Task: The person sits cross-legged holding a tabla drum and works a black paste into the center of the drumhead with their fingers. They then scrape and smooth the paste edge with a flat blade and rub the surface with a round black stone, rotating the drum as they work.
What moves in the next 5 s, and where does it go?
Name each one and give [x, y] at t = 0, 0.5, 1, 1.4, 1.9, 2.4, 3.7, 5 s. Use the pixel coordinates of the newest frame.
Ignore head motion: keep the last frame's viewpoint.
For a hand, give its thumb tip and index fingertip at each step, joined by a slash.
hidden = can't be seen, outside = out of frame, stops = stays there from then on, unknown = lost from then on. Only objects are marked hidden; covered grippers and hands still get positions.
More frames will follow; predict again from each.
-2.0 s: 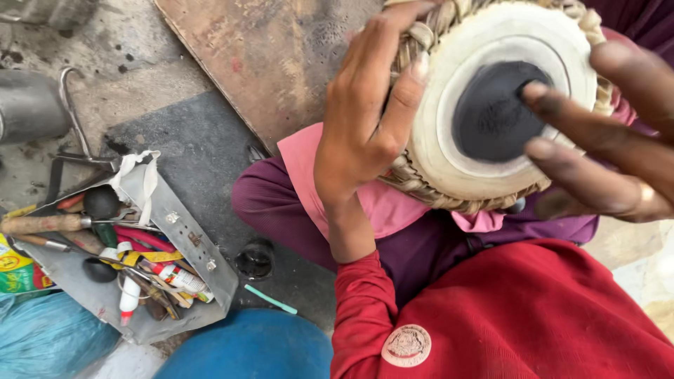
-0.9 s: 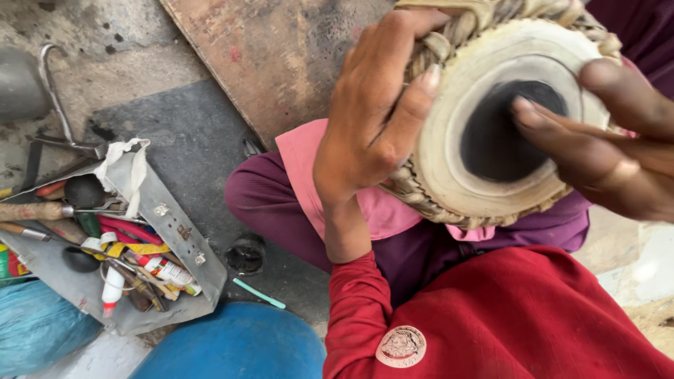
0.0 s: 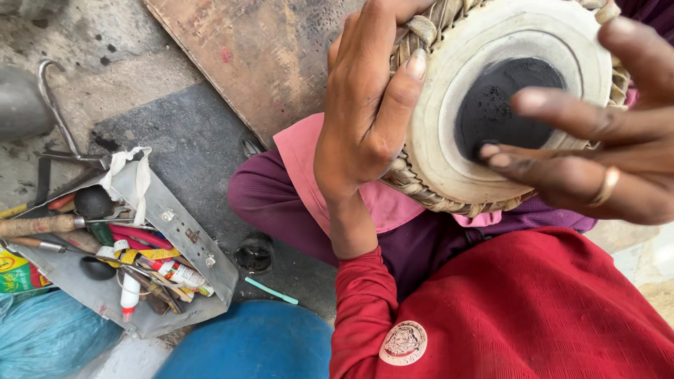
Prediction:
tabla drum: [510, 108] [513, 118] [515, 121] [528, 129] [519, 134] [513, 132] [492, 125] [512, 122]
left hand: [414, 61]/[420, 18] [420, 68]/[425, 22] [418, 65]/[422, 22] [418, 75]/[427, 26] [416, 75]/[421, 29] [416, 83]/[418, 29] [423, 61]/[398, 4] [450, 70]/outside
right hand: [541, 159]/[519, 159] [567, 132]/[537, 116] [545, 137]/[510, 116] [524, 167]/[511, 150] [559, 126]/[539, 98] [540, 134]/[510, 105] [535, 127]/[496, 109] [571, 110]/[572, 67]

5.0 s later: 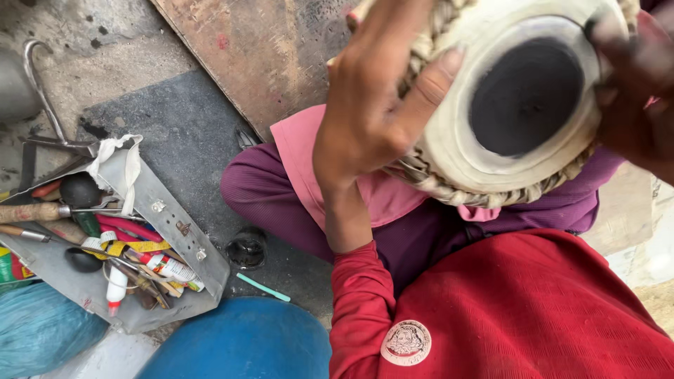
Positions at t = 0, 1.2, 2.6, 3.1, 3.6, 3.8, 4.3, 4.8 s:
tabla drum: [523, 98] [536, 96] [531, 50] [528, 31] [526, 74] stops
left hand: [456, 49]/outside [460, 58]/outside outside outside [372, 170]/[363, 156] [362, 191]/[353, 180] outside outside
right hand: [575, 103]/[578, 57] [565, 123]/[542, 96] [591, 103]/[584, 73] [606, 23]/[589, 14] outside outside outside outside

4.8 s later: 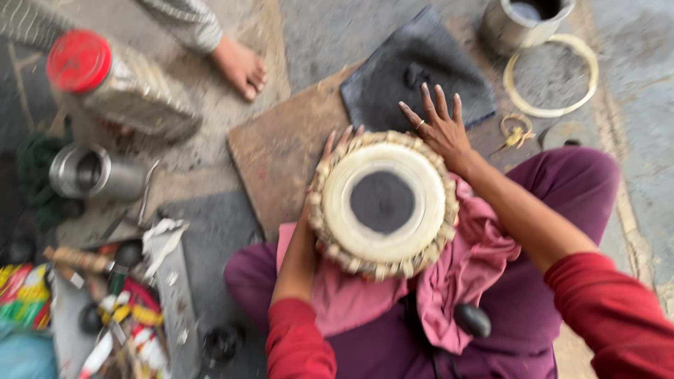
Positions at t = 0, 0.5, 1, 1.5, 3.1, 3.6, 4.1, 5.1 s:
flat metal blade: hidden hidden hidden hidden [296, 153] [291, 133] [356, 326] [494, 218]
left hand: [371, 171]/[374, 134] [358, 177]/[352, 141] [344, 173]/[329, 139] [319, 232]/[320, 209] [248, 266]/[233, 260] [311, 126]/[295, 130] [338, 315]/[368, 297] [485, 231]/[457, 229]
right hand: [402, 132]/[400, 92] [435, 106]/[476, 67] [414, 144]/[407, 109] [586, 222]/[614, 214] [614, 244]/[617, 231] [654, 252]/[645, 227] [485, 294]/[462, 228] [571, 213]/[625, 160]

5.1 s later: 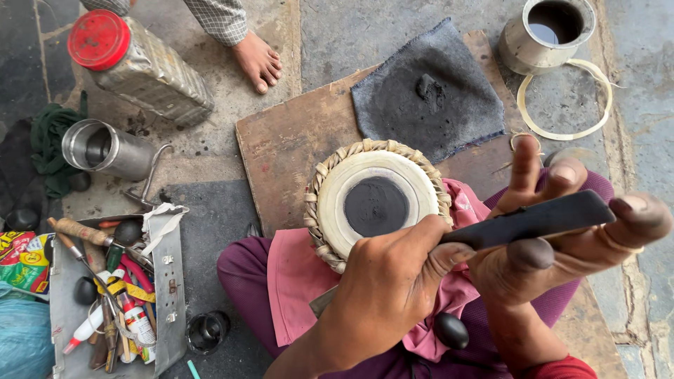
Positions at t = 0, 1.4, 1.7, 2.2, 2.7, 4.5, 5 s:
flat metal blade: [479, 236] [465, 258] [463, 256] [452, 235] [410, 183] [313, 97] [274, 182]
left hand: [469, 248]/[444, 243] [455, 268]/[441, 238] [458, 270]/[444, 241] [443, 242]/[425, 223] [417, 190]/[408, 192] [305, 105]/[300, 104] [266, 197]/[267, 191]
right hand: [557, 240]/[618, 191] [540, 301]/[563, 196] [501, 278]/[570, 175] [528, 246]/[566, 201] [477, 140]/[497, 148] unknown

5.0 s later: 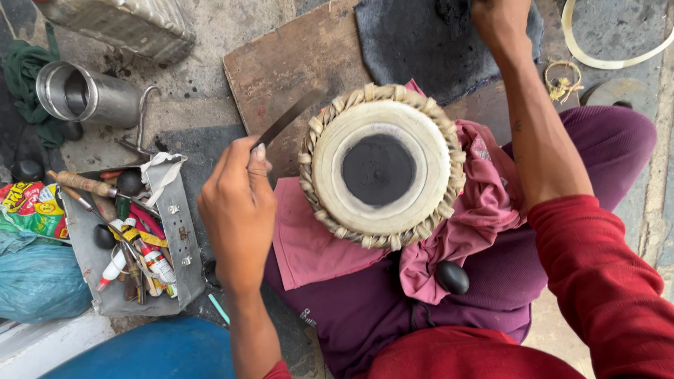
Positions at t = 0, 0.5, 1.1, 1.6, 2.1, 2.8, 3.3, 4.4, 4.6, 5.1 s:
flat metal blade: [263, 140] [353, 125] [382, 141] [381, 135] [378, 144] [365, 137] [369, 175] [393, 182] [361, 153] [396, 178]
left hand: [258, 152]/[259, 144] [323, 153]/[331, 131] [306, 187]/[308, 163] [307, 174]/[314, 152] [300, 196]/[309, 165] [313, 207]/[314, 167] [326, 249]/[324, 210] [388, 272]/[370, 224] [368, 247]/[345, 205] [411, 270]/[380, 220]

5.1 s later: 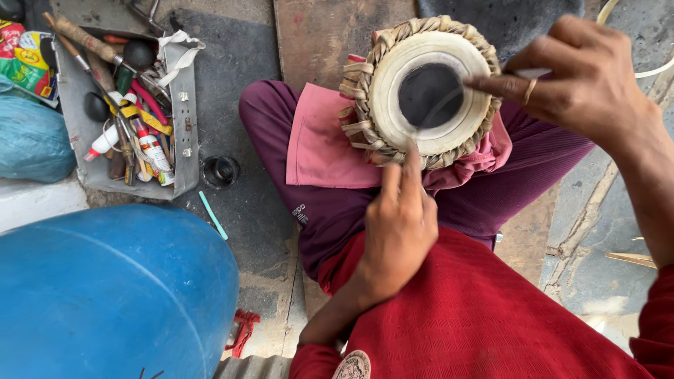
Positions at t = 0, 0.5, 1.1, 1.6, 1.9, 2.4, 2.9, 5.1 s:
flat metal blade: [432, 108] [425, 97] [416, 95] [423, 90] [431, 100] [454, 110] [492, 125] [317, 62]
left hand: [421, 187]/[411, 139] [415, 177]/[406, 128] [397, 170]/[392, 121] [384, 161]/[392, 111] [375, 152]/[395, 112] [411, 178]/[420, 152] [453, 182]/[457, 168] [322, 137]/[324, 127]
right hand: [497, 71]/[463, 75] [493, 73]/[462, 68] [495, 89]/[465, 76] [505, 84]/[480, 78] [503, 108]/[484, 97] [560, 141]/[563, 126] [490, 151]/[471, 138] unknown

